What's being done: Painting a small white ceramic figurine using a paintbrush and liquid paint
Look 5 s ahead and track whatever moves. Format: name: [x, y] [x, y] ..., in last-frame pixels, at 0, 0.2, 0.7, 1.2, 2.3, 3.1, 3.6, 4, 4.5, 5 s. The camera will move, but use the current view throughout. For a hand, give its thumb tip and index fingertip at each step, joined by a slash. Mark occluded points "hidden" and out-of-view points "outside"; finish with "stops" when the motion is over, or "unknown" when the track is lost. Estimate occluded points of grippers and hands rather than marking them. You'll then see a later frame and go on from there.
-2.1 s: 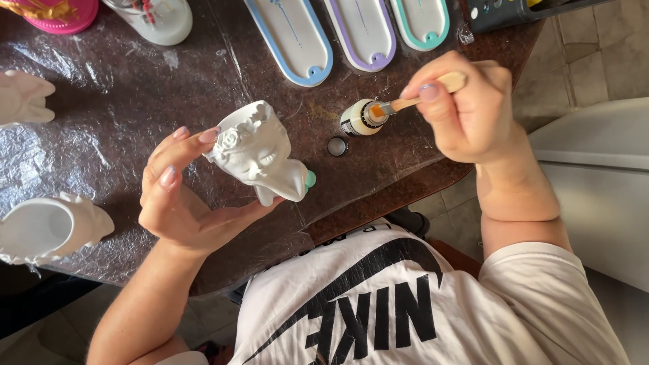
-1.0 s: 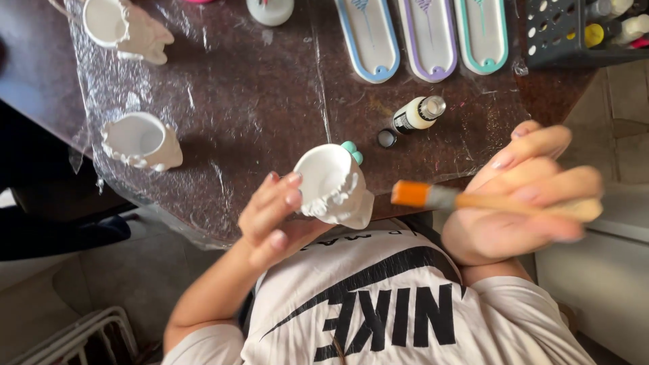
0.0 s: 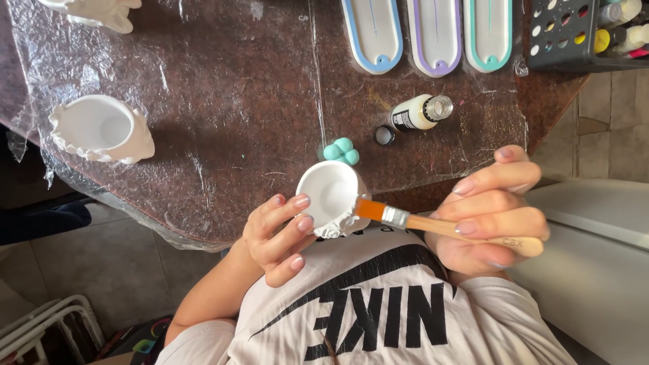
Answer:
white ceramic girl figurine pot: [333, 199] [333, 199] [333, 198] [333, 197] [334, 188] [324, 182] [320, 181] stops
wooden paintbrush with orange bristles: [448, 228] [443, 226] [452, 228] [454, 231] [437, 237] [379, 214] [382, 227] [379, 222] [368, 219] [435, 223]
left hand: [307, 225]/[296, 260] [308, 226]/[297, 260] [307, 224]/[302, 259] [308, 219]/[303, 258] [315, 219]/[305, 248] [332, 208]/[281, 238] [332, 207]/[269, 240] [331, 207]/[278, 239] [329, 207]/[282, 235] [325, 211]/[289, 236]
right hand: [506, 257]/[475, 229] [504, 257]/[471, 227] [509, 261]/[479, 228] [511, 269]/[477, 235] [485, 280]/[458, 242] [427, 252]/[398, 232] [403, 257]/[389, 237] [408, 255]/[387, 231] [372, 234]/[369, 230] [451, 240]/[445, 218]

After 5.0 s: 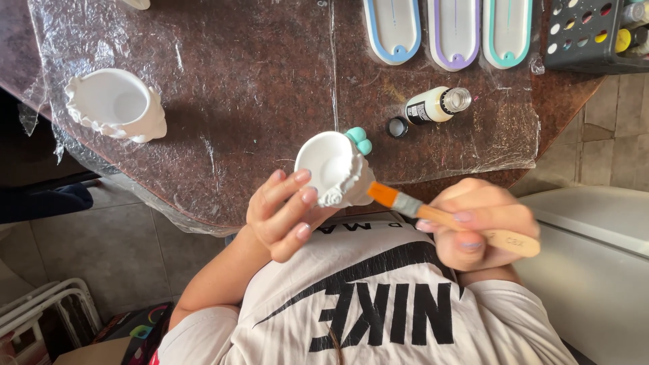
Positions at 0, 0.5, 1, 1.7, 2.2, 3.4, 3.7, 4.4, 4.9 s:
white ceramic girl figurine pot: [333, 170] [334, 174] [338, 176] [340, 178] [343, 188] [340, 183] [337, 180] [337, 177] [333, 176]
wooden paintbrush with orange bristles: [452, 220] [444, 217] [447, 223] [419, 234] [426, 221] [409, 219] [390, 238] [451, 211] [416, 216]
left hand: [335, 204]/[301, 227] [313, 206]/[316, 233] [316, 206]/[317, 234] [344, 206]/[301, 234] [351, 219]/[274, 229] [349, 212]/[276, 226] [349, 211]/[272, 227] [349, 207]/[276, 223] [348, 207]/[266, 223]
right hand: [469, 238]/[462, 216] [455, 229]/[445, 212] [461, 241]/[450, 220] [423, 251]/[419, 238] [432, 235]/[427, 224] [412, 232]/[410, 218] [392, 257]/[395, 239] [469, 237]/[457, 213] [423, 227]/[403, 213]

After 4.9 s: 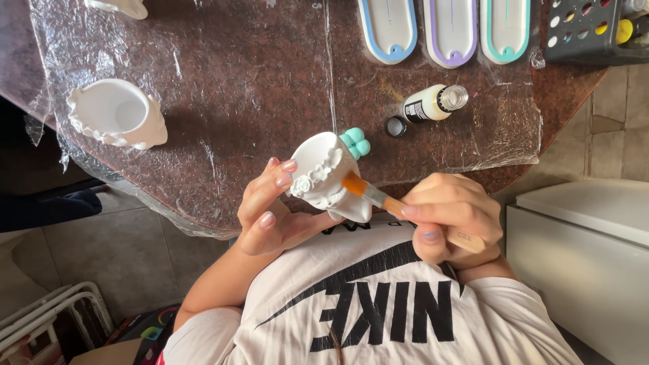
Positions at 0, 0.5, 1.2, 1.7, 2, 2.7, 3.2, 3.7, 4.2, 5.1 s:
wooden paintbrush with orange bristles: [412, 214] [415, 219] [390, 225] [388, 232] [425, 221] [396, 172] [399, 175] [378, 171] [381, 158] [405, 184]
left hand: [346, 207]/[260, 224] [344, 207]/[264, 224] [346, 201]/[286, 218] [345, 204]/[288, 218] [344, 207]/[281, 211] [345, 209]/[277, 204] [344, 208]/[276, 202] [343, 206]/[274, 194] [346, 209]/[266, 198] [345, 205]/[272, 203]
right hand: [418, 225]/[399, 211] [415, 224]/[401, 220] [393, 242]/[380, 224] [386, 249]/[377, 234] [420, 247]/[423, 251] [404, 166]/[404, 165] [409, 177]/[407, 171] [410, 169]/[395, 166] [400, 151]/[392, 155] [435, 188]/[410, 189]

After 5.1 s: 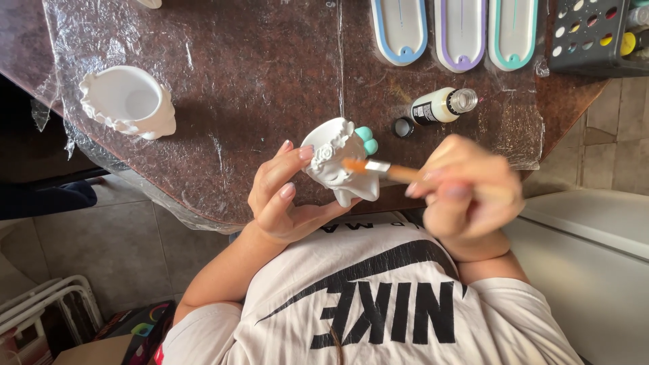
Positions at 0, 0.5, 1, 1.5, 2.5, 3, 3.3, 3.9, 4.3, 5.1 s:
white ceramic girl figurine pot: [339, 160] [341, 162] [343, 163] [340, 163] [340, 162] [335, 156] [328, 156] [326, 153] [328, 152] [332, 156]
wooden paintbrush with orange bristles: [421, 177] [420, 162] [438, 136] [437, 182] [431, 188] [404, 211] [392, 211] [377, 214] [374, 213] [381, 217]
left hand: [355, 199]/[288, 191] [353, 201]/[287, 191] [355, 204]/[290, 191] [352, 201]/[289, 193] [354, 195]/[292, 198] [349, 182]/[313, 184] [341, 180]/[314, 180] [343, 181]/[321, 180] [344, 183]/[319, 177] [348, 190]/[301, 160]
right hand: [454, 181]/[424, 184] [445, 154]/[426, 155] [467, 121]/[452, 126] [463, 203]/[441, 186] [441, 202]/[423, 189] [414, 226]/[406, 213] [398, 227]/[390, 210] [382, 237]/[376, 217] [377, 237]/[370, 217] [386, 237]/[379, 220]

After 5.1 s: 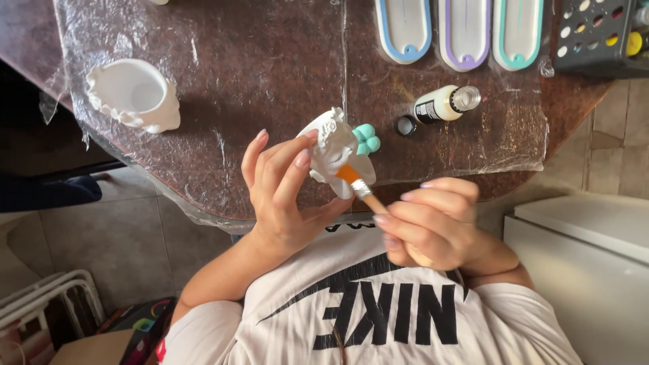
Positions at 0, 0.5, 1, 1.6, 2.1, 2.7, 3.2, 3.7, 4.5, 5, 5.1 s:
white ceramic girl figurine pot: [336, 153] [333, 155] [340, 157] [340, 155] [339, 153] [342, 152] [337, 153] [343, 161] [343, 174] [342, 167] [340, 167]
wooden paintbrush with orange bristles: [384, 215] [415, 206] [567, 107] [520, 96] [556, 87] [421, 137] [406, 154] [440, 157] [423, 193] [417, 238] [429, 233]
left hand: [351, 187]/[305, 156] [358, 180]/[292, 145] [356, 188]/[294, 157] [358, 185]/[299, 154] [356, 186]/[303, 148] [364, 192]/[284, 121] [361, 192]/[278, 125] [363, 213]/[274, 143] [362, 221]/[273, 175] [360, 211]/[293, 198] [355, 212]/[300, 208]
right hand: [389, 235]/[382, 218] [423, 228]/[419, 211] [601, 94]/[584, 98] [522, 83]/[520, 85] [590, 67]/[572, 78] [449, 124]/[438, 127] [424, 147]/[425, 146] [474, 158]/[466, 153] [442, 220]/[438, 199] [417, 274]/[427, 246] [431, 269]/[436, 245]

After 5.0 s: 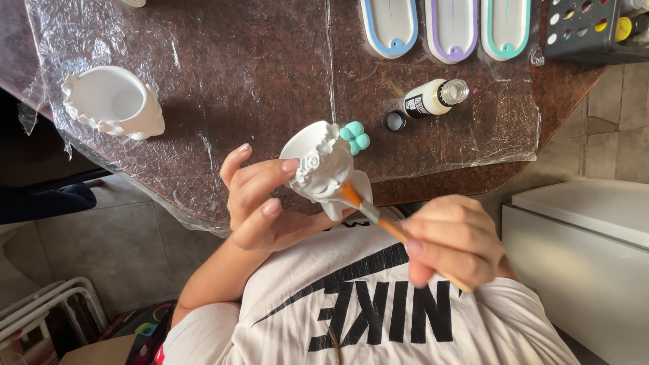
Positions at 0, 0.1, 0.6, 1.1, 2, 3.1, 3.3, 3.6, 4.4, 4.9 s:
white ceramic girl figurine pot: [324, 168] [323, 168] [322, 166] [327, 171] [324, 167] [309, 158] stops
wooden paintbrush with orange bristles: [405, 237] [417, 231] [413, 240] [425, 192] [425, 200] [381, 210] [374, 207] [399, 195] [396, 207] [358, 220]
left hand: [346, 211]/[273, 204] [342, 212]/[282, 212] [332, 220]/[292, 216] [340, 217]/[280, 208] [334, 214]/[286, 206] [332, 188]/[292, 156] [333, 192]/[291, 156] [339, 191]/[288, 165] [336, 193]/[295, 164] [337, 196]/[298, 159]
right hand: [406, 274]/[414, 244] [420, 267]/[424, 242] [414, 276]/[417, 254] [452, 199]/[434, 191] [448, 214]/[433, 198] [379, 219]/[381, 207] [374, 226]/[378, 210] [412, 213]/[410, 194] [402, 226]/[400, 204] [362, 252]/[357, 227]

